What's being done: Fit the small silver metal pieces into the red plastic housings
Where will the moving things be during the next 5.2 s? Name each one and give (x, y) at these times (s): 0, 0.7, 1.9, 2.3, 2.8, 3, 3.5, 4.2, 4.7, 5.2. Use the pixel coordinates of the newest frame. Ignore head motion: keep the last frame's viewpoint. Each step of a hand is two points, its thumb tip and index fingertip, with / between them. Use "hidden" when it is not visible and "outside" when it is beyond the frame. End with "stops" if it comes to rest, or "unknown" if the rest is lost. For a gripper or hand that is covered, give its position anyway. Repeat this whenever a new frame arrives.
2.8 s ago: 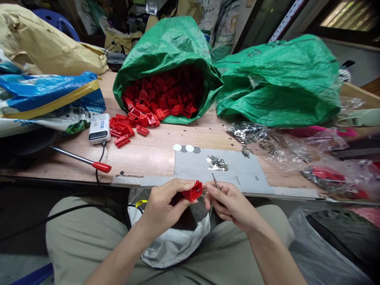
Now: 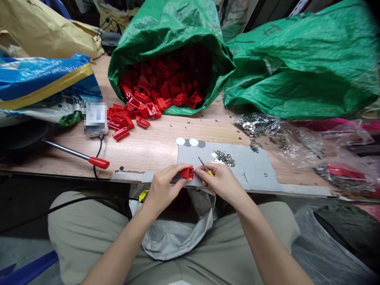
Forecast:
small yellow-handled screwdriver: (207, 169) (208, 172) (200, 175) (201, 176) (205, 177) (205, 178) (205, 178) (205, 177) (202, 179) (208, 200)
left hand: (188, 177)/(191, 167) (189, 175)/(191, 166) (189, 178)/(195, 165) (189, 178)/(195, 165) (189, 178)/(196, 166) (189, 178)/(196, 166) (189, 178)/(196, 166) (189, 177)/(196, 166) (189, 177)/(196, 168) (176, 171)/(187, 174)
right hand: (194, 169)/(196, 177) (206, 173)/(201, 172) (203, 177)/(195, 174) (203, 177)/(193, 177) (203, 175)/(196, 180) (203, 175)/(196, 180) (202, 175)/(196, 179) (202, 177)/(196, 181) (201, 177)/(198, 183) (202, 199)/(195, 179)

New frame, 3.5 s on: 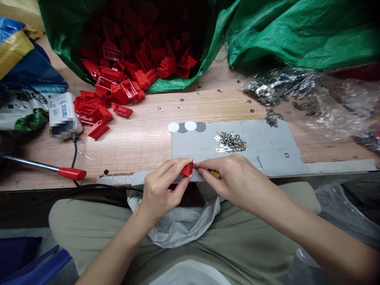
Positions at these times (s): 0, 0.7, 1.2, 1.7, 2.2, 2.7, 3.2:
red plastic housing: (188, 169) (188, 170) (187, 170) (178, 179) (169, 187) (183, 214) hidden
red plastic housing: (122, 110) (122, 110) (122, 110) (122, 110) (122, 110) (122, 110) (134, 118)
small yellow-handled screwdriver: (207, 171) (207, 171) (204, 171) (211, 213) (188, 181) (170, 156) (154, 135)
left hand: (187, 175)/(193, 161) (187, 174)/(194, 161) (186, 174)/(194, 163) (168, 172)/(181, 176) (159, 176)/(171, 185) (185, 216)/(181, 203) (157, 185)/(155, 172)
right hand: (204, 168)/(197, 173) (203, 171)/(197, 176) (203, 170)/(200, 176) (203, 207)/(189, 189) (186, 205)/(162, 191) (138, 122)/(146, 110) (139, 133)/(140, 133)

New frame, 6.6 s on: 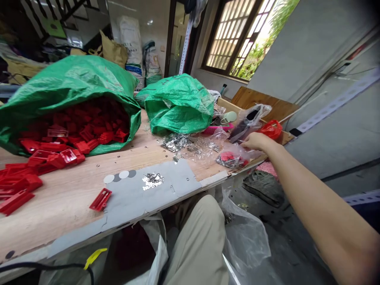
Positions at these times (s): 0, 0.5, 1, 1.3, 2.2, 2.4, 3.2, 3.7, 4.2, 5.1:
red plastic housing: (100, 199) (100, 199) (100, 199) (103, 197) (110, 214) (115, 219) (108, 224) (121, 214) (127, 243) (114, 207)
small yellow-handled screwdriver: hidden hidden hidden (184, 151) (132, 190) (132, 193) (132, 201) (143, 200) (148, 219) (152, 183)
right hand: (239, 144)/(243, 145) (183, 155)/(182, 157) (181, 153)/(181, 154) (178, 154)/(179, 154) (110, 201)/(121, 200) (111, 202)/(120, 202) (116, 211)/(121, 216) (126, 207)/(137, 218) (129, 229)/(143, 237) (149, 183)/(148, 185)

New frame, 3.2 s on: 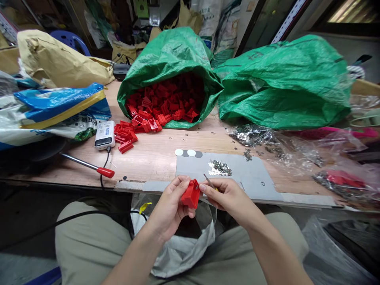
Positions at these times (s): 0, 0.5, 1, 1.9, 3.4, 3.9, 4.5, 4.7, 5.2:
red plastic housing: (191, 195) (199, 191) (206, 220) (188, 181) stops
small yellow-handled screwdriver: (211, 184) (223, 189) (226, 210) (221, 174) (205, 171) (206, 179) (204, 181) (205, 181) (205, 186)
left hand: (190, 177)/(189, 185) (201, 203)/(196, 182) (197, 220)/(217, 205) (187, 185)/(193, 176) (184, 184)/(189, 176) (187, 185)/(191, 174) stops
right hand: (198, 187)/(197, 192) (206, 188)/(211, 202) (208, 209)/(217, 222) (219, 172)/(214, 173) (197, 172)/(197, 173) (201, 180)/(195, 183) (200, 182)/(193, 184) (201, 182)/(194, 185) (201, 185)/(191, 187)

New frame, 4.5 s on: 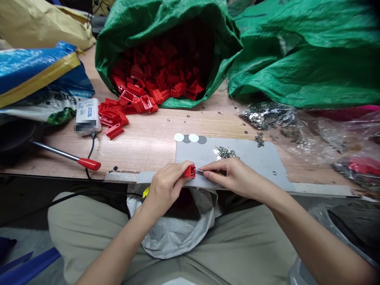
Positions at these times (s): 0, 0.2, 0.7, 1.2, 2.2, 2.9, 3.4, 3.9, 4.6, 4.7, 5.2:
red plastic housing: (189, 171) (190, 172) (191, 173) (191, 173) (191, 173) (191, 173) (176, 175) (174, 189) hidden hidden hidden
small yellow-handled screwdriver: (209, 172) (210, 172) (209, 177) (210, 176) (203, 171) (201, 171) (215, 171) (186, 140) (155, 107) hidden hidden
left hand: (189, 176)/(196, 166) (188, 176)/(196, 167) (188, 176)/(196, 166) (186, 176)/(196, 168) (187, 175)/(197, 167) (187, 176)/(196, 166) (179, 171)/(176, 170) (173, 183)/(170, 199) (184, 224)/(185, 194) (192, 221)/(197, 200) (177, 184)/(182, 176)
right hand: (204, 174)/(195, 175) (205, 173)/(196, 176) (205, 177)/(193, 178) (204, 176)/(195, 177) (201, 170)/(204, 176) (202, 171)/(202, 177) (217, 174)/(212, 170) (199, 202)/(178, 188) (146, 119)/(149, 100) (138, 109)/(136, 91) (156, 123)/(156, 108)

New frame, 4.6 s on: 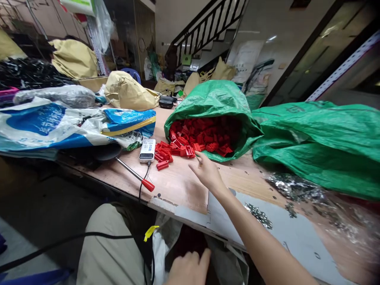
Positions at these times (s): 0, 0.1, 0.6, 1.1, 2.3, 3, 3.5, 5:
red plastic housing: hidden hidden (183, 162) (209, 183) (220, 216) (218, 215) (216, 217) (232, 238)
small yellow-handled screwdriver: (198, 158) hidden hidden hidden hidden (242, 220) (228, 218) (264, 253)
left hand: outside/(207, 251) outside/(222, 263) (215, 227)/(218, 221) (207, 215)/(193, 196) (221, 221)/(221, 207) (218, 221)/(215, 209) (218, 223)/(219, 212) (233, 244)/(228, 230)
right hand: (190, 164)/(193, 151) (183, 155)/(185, 143) (195, 169)/(196, 158) (212, 183)/(210, 197) unknown

